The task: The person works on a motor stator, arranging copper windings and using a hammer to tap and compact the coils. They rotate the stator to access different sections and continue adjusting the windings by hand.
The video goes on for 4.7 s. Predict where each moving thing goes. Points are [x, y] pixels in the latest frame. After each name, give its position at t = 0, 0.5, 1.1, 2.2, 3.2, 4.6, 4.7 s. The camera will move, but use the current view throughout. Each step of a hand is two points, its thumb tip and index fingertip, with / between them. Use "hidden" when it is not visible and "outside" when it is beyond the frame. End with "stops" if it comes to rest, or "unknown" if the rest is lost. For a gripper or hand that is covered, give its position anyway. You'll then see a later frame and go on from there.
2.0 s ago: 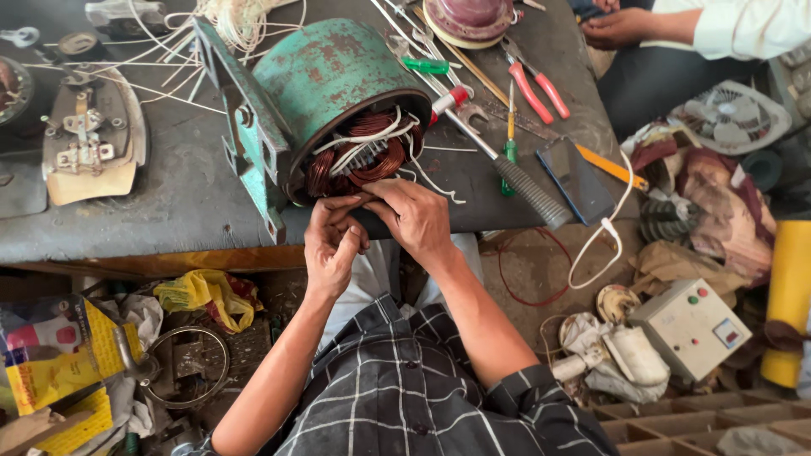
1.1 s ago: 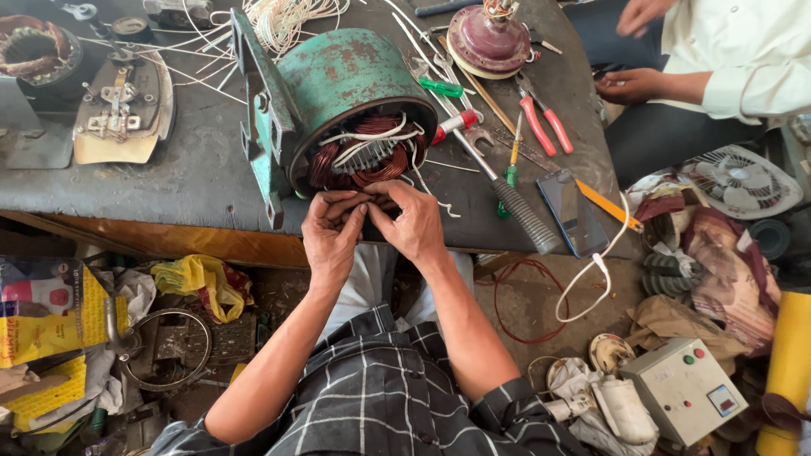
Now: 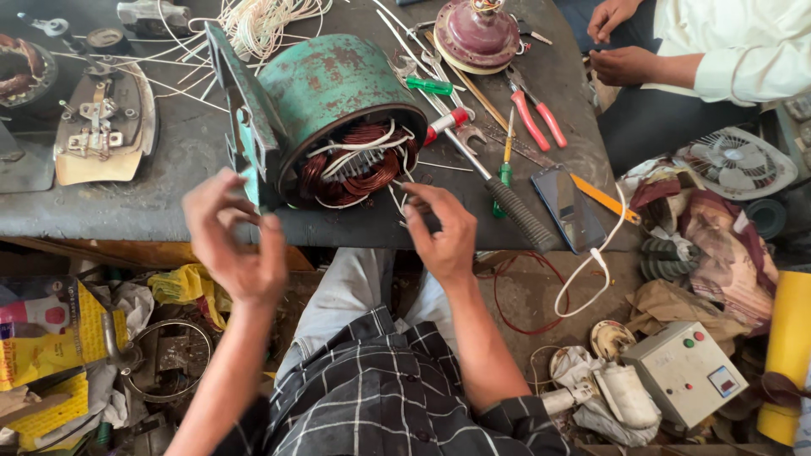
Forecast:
green motor stator with copper windings: [329, 120] [333, 121] [347, 107] [372, 116] [373, 77] [360, 76] [360, 76]
left hand: [266, 208]/[232, 176] [277, 171]/[245, 32] [354, 163]/[307, 17] unknown
right hand: [409, 206]/[409, 185] [441, 192]/[445, 172] [346, 233]/[349, 206] [383, 179]/[409, 133] [435, 142]/[447, 103] [349, 158]/[354, 143] [354, 157]/[362, 149]

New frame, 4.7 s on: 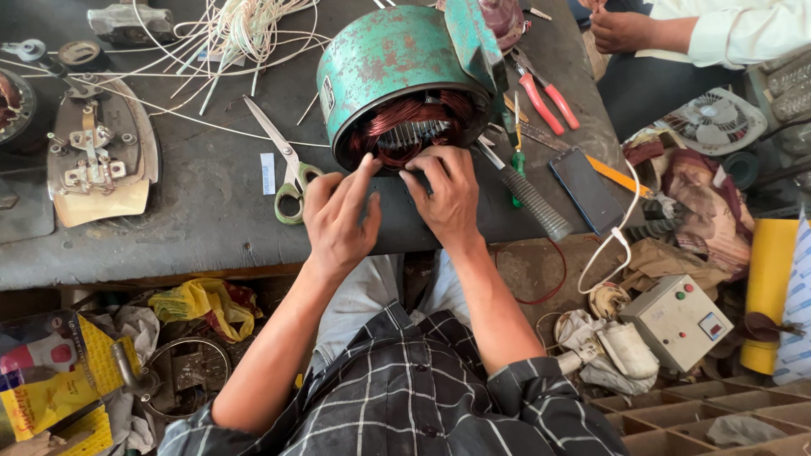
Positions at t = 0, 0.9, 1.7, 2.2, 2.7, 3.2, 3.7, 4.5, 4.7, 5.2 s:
left hand: [369, 193]/[365, 155] [389, 169]/[385, 129] [396, 166]/[392, 129] [404, 183]/[388, 129] [409, 179]/[398, 130] [405, 177]/[395, 127] [404, 177]/[399, 127] [393, 159]/[292, 113] [392, 159]/[302, 101] [387, 157]/[300, 102]
right hand: [403, 170]/[413, 161] [411, 170]/[418, 163] [419, 162]/[411, 155] [410, 169]/[408, 161] [401, 165]/[410, 154] [399, 162]/[410, 154] [400, 160]/[414, 155] [416, 166]/[414, 159] stops

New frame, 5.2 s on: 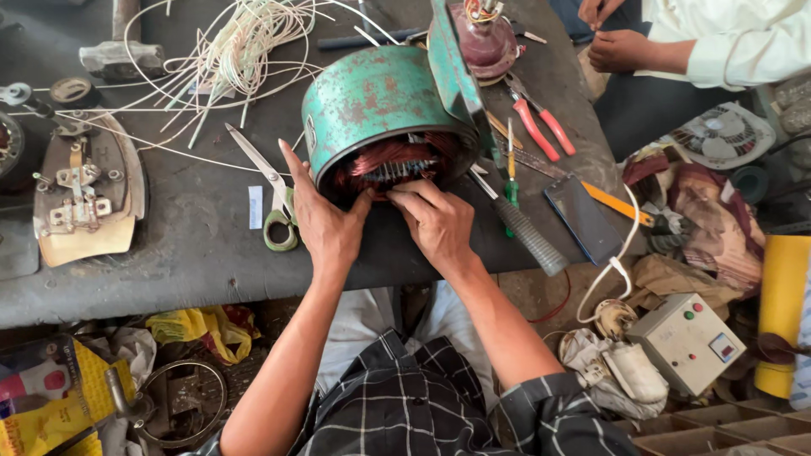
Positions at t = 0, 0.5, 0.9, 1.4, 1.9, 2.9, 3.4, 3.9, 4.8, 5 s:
green motor stator with copper windings: [390, 124] [391, 128] [399, 127] [424, 123] [434, 123] stops
red-headed mallet with black grip: [497, 199] [499, 198] [516, 194] [535, 271] [475, 248] [470, 251] [437, 267] [435, 264] [407, 262] [428, 262]
left hand: [370, 194]/[277, 144] [372, 196]/[276, 147] [375, 194]/[288, 143] [391, 191]/[326, 136] [405, 193]/[342, 138] [403, 194]/[340, 139] [403, 193]/[341, 140] stops
right hand: [399, 200]/[392, 195] [503, 229]/[505, 192] [530, 228]/[526, 188] [557, 305]/[554, 265] [481, 287]/[487, 249] [466, 284]/[473, 244] [431, 301]/[453, 257] [420, 294]/[449, 251] [403, 301]/[429, 254] [409, 298]/[440, 252]

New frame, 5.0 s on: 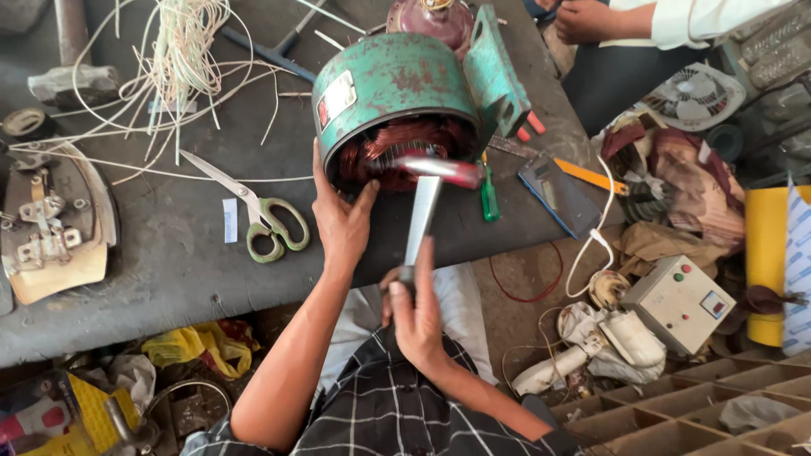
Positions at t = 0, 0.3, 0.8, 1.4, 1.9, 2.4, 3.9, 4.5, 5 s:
red-headed mallet with black grip: [412, 251] [395, 250] [417, 251] [433, 242] [445, 238] [427, 244] [436, 242] [434, 242] [423, 243]
right hand: [395, 287]/[421, 239] [388, 288]/[410, 241] [396, 286]/[420, 234] [427, 280]/[442, 229] [439, 274]/[445, 226] [410, 280]/[429, 228] [430, 277]/[444, 230] [432, 282]/[438, 233] [421, 276]/[433, 227]

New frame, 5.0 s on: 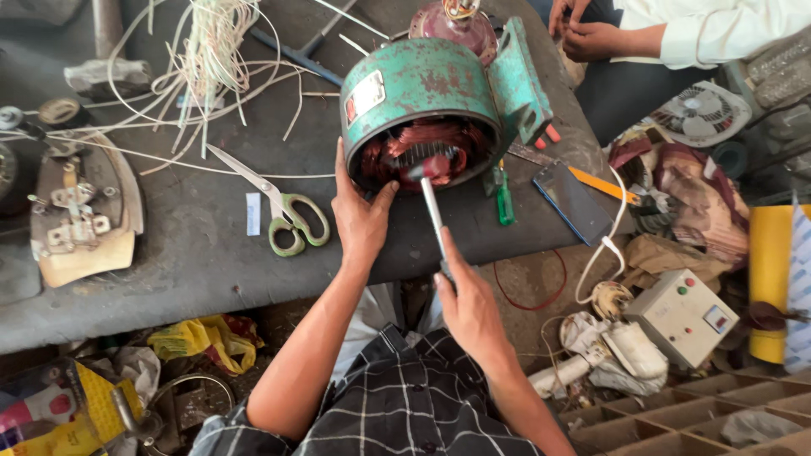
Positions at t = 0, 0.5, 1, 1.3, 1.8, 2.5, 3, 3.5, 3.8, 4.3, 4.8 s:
red-headed mallet with black grip: [442, 243] [445, 246] [426, 250] [421, 267] [381, 297] [223, 174] [215, 180] [188, 179] stops
left hand: [394, 183]/[337, 138] [394, 182]/[338, 138] [393, 185]/[339, 139] [392, 187]/[339, 140] [335, 246]/[365, 216] [255, 110]/[244, 127] [257, 112]/[238, 116] [222, 116]/[216, 123] [226, 114]/[216, 127] [234, 117]/[217, 127] [234, 117]/[218, 125]
right hand: [438, 275]/[453, 228] [425, 278]/[450, 229] [408, 280]/[431, 233] [413, 302]/[427, 251] [390, 329]/[390, 278] [436, 321]/[431, 294] [410, 174]/[409, 157] [400, 148]/[402, 143] [405, 148]/[405, 142] [400, 146]/[403, 142] [393, 141]/[399, 137]

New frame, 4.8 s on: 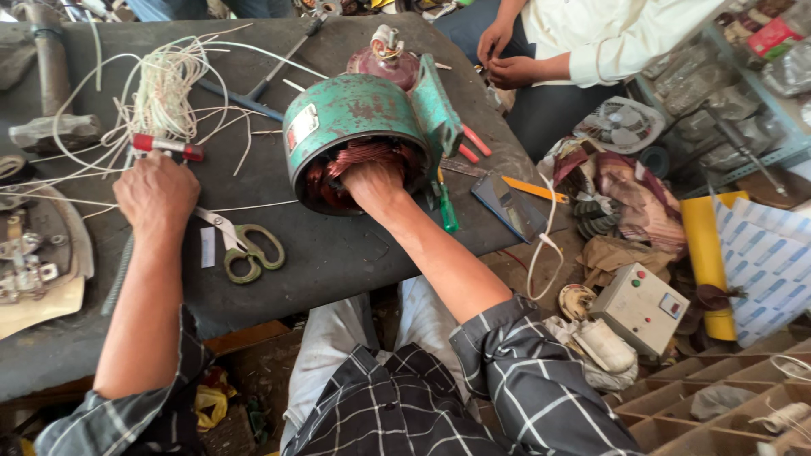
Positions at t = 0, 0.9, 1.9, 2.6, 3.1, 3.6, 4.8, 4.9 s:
red-headed mallet with black grip: [137, 222] [130, 221] [134, 221] [135, 219] [136, 218] [142, 221] [138, 198] [138, 198]
left hand: [182, 155]/[165, 164] [175, 151]/[158, 158] [181, 155]/[161, 161] [182, 152]/[160, 156] [182, 155]/[160, 161] [179, 157]/[165, 161] [337, 205]/[270, 130] [338, 205]/[269, 131]
right hand: [340, 167]/[346, 162] [337, 158]/[346, 153] [332, 206]/[346, 197] [326, 206]/[340, 192] [322, 200]/[341, 196] [365, 244]/[361, 226] [388, 192]/[453, 149] [388, 192]/[453, 149]

